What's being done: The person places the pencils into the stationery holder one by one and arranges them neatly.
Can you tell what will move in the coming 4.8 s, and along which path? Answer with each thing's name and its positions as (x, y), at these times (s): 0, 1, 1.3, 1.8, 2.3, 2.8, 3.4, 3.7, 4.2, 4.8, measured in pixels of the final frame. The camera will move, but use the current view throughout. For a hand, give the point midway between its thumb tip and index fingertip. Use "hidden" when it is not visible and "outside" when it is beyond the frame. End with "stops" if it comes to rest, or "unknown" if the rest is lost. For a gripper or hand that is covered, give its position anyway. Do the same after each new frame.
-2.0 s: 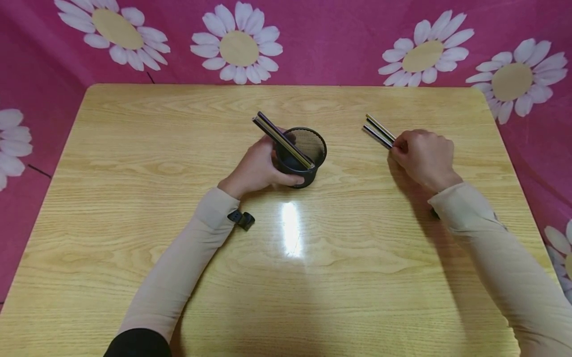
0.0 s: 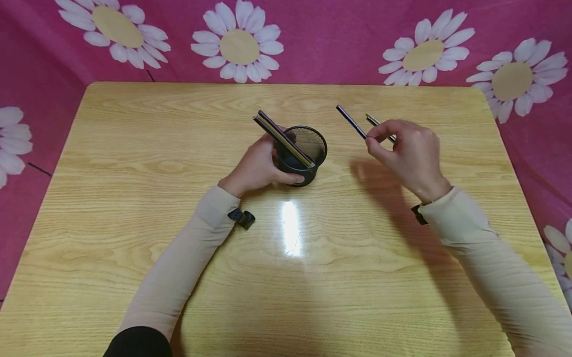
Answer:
dark blue pencil: (369, 141) (358, 134) (352, 131) (342, 127) (337, 124) (333, 120) (318, 115) (309, 111) (294, 106) (288, 116)
right hand: (371, 138) (361, 133) (356, 129) (348, 126) (343, 124) (339, 123) (328, 119) (319, 115) (307, 112) (298, 121)

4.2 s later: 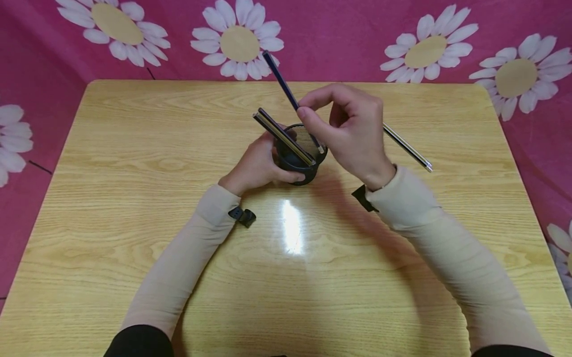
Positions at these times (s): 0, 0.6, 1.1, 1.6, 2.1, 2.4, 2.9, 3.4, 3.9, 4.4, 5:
dark blue pencil: (294, 103) (288, 114) (289, 120) (288, 125) (287, 129) (288, 131) (287, 133) (284, 136) stops
right hand: (307, 110) (298, 119) (299, 125) (298, 129) (298, 134) (298, 136) (297, 138) stops

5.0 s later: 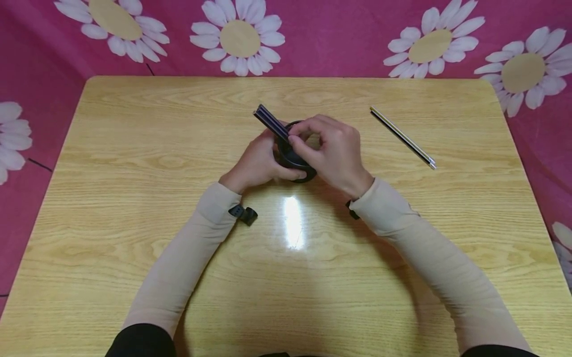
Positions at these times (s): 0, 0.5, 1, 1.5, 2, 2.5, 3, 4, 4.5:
right hand: (296, 136) (316, 124) (344, 119) (369, 120) (388, 120) (397, 124) (398, 130) (397, 134) (396, 135)

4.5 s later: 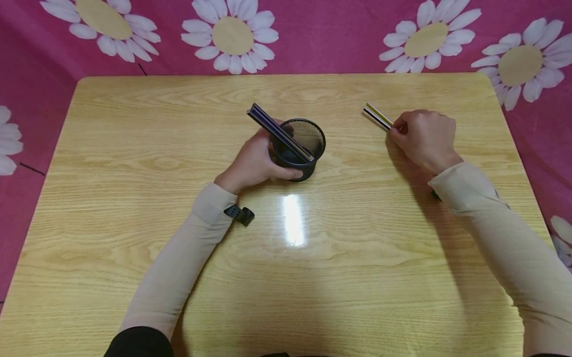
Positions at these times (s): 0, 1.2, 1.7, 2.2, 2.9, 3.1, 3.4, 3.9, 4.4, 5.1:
black pencil: (394, 134) (384, 125) (375, 119) (365, 114) (349, 107) (341, 105) (331, 102) (313, 93) (305, 89) (298, 101)
right hand: (393, 131) (386, 122) (378, 117) (368, 113) (354, 108) (346, 108) (337, 108) (322, 102) (314, 96) (306, 105)

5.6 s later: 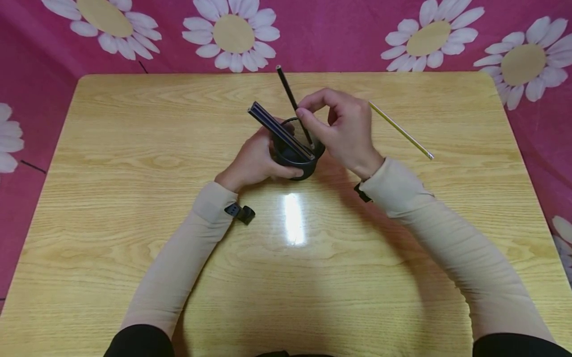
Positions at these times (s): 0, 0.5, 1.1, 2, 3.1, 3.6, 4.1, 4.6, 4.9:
black pencil: (296, 107) (293, 116) (290, 121) (287, 127) stops
right hand: (303, 111) (300, 117) (296, 121) (292, 126) (315, 118) (342, 117) (367, 119) (384, 119) (387, 122)

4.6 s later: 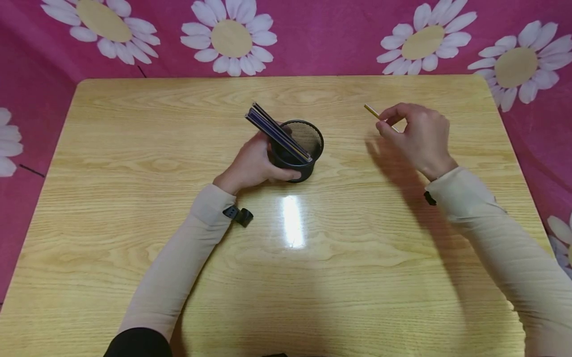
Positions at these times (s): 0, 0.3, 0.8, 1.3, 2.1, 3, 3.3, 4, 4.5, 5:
yellow pencil: (396, 132) (396, 132) (396, 132) (394, 131) (396, 129) (380, 118) (366, 118) (331, 109) (313, 98) (301, 95)
right hand: (380, 122) (383, 124) (386, 124) (391, 130) (393, 129) (380, 116) (366, 116) (336, 112) (321, 106) (309, 102)

